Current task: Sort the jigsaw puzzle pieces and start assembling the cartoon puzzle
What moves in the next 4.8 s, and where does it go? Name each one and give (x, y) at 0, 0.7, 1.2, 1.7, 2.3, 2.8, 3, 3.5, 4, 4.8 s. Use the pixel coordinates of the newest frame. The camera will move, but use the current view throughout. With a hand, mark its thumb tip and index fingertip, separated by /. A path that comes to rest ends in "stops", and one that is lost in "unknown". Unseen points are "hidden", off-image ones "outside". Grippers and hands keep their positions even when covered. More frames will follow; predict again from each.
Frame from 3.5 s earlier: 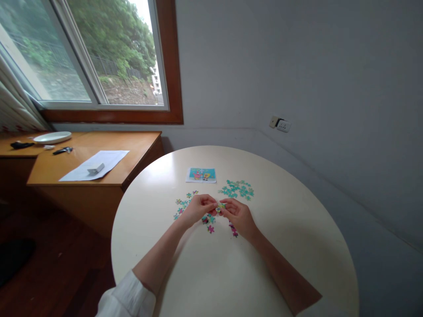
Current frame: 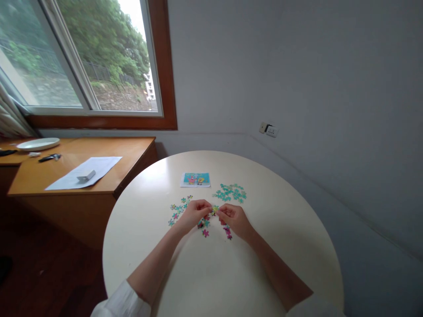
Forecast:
green-yellow joined puzzle pieces: (215, 210) (218, 215) (220, 215) (223, 213) (234, 214) (236, 220) (237, 219) (229, 225) (226, 225) (225, 225)
left hand: (213, 209)/(211, 213) (218, 215)/(215, 219) (222, 215)/(216, 215) (216, 208)/(213, 212) (218, 222)/(222, 226) (227, 240)/(234, 236) (223, 233)/(228, 226) (227, 233)/(227, 220) (227, 231)/(226, 222) (223, 230)/(224, 222)
right hand: (215, 211)/(219, 216) (216, 216)/(217, 208) (216, 216)/(216, 209) (220, 213)/(221, 205) (232, 214)/(232, 208) (234, 219)/(234, 214) (234, 221)/(235, 214) (227, 228)/(226, 220) (227, 225)/(226, 216) (230, 225)/(226, 216)

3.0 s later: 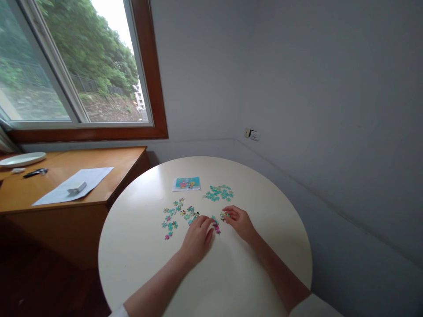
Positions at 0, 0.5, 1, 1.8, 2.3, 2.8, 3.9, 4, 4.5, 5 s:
green-yellow joined puzzle pieces: (224, 216) (217, 222) stops
right hand: (221, 218)/(222, 212) (215, 224)/(215, 217) (215, 221)/(214, 214) (217, 221)/(214, 214) (217, 222)/(214, 214) (217, 222)/(215, 215) (216, 222)/(215, 219) stops

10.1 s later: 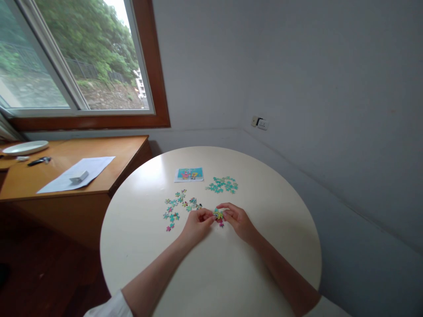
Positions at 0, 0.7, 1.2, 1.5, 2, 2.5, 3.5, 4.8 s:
green-yellow joined puzzle pieces: (219, 215) (218, 216) (216, 216) (216, 215) (217, 214) (217, 215) (216, 216) (229, 211)
left hand: (219, 216)/(216, 220) (218, 216)/(213, 221) (216, 215)/(211, 220) (215, 215)/(211, 220) (215, 215)/(213, 220) (215, 214)/(214, 219) (217, 213)/(213, 220) (207, 210)/(210, 216)
right hand: (220, 214)/(217, 209) (220, 214)/(216, 210) (217, 218)/(216, 208) (217, 220)/(216, 209) (217, 219)/(215, 212) (217, 218)/(215, 212) (215, 218)/(212, 214) (228, 213)/(228, 209)

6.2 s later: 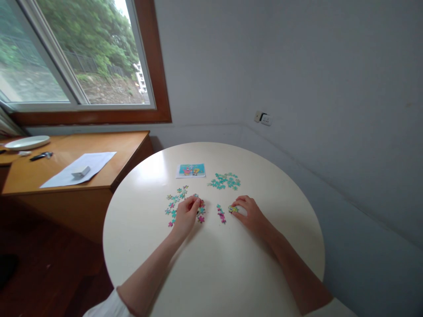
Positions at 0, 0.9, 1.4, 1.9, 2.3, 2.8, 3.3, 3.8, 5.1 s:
left hand: (200, 199)/(202, 207) (203, 202)/(206, 209) (203, 202)/(205, 209) (203, 202)/(204, 209) (199, 199)/(201, 206) (183, 190)/(186, 193) (175, 187)/(172, 187) (180, 198)/(187, 195) (184, 205)/(187, 203)
right hand: (233, 211)/(231, 208) (237, 212)/(234, 208) (238, 212)/(234, 208) (237, 209)/(235, 210) (236, 210)/(234, 211) (241, 202)/(239, 203) stops

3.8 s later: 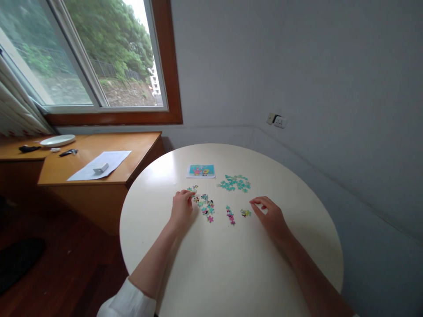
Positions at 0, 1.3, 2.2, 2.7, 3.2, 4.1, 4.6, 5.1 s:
yellow puzzle piece with dark markings: (197, 200) (196, 201) (196, 196) (198, 195) (199, 195) (204, 198) (205, 199) (206, 201)
left hand: (190, 197)/(197, 194) (193, 204)/(196, 203) (195, 193)/(196, 200) (197, 190)/(196, 193) (201, 194)/(199, 192) (203, 197)/(199, 197) (204, 198)/(202, 195) (205, 198)/(203, 197)

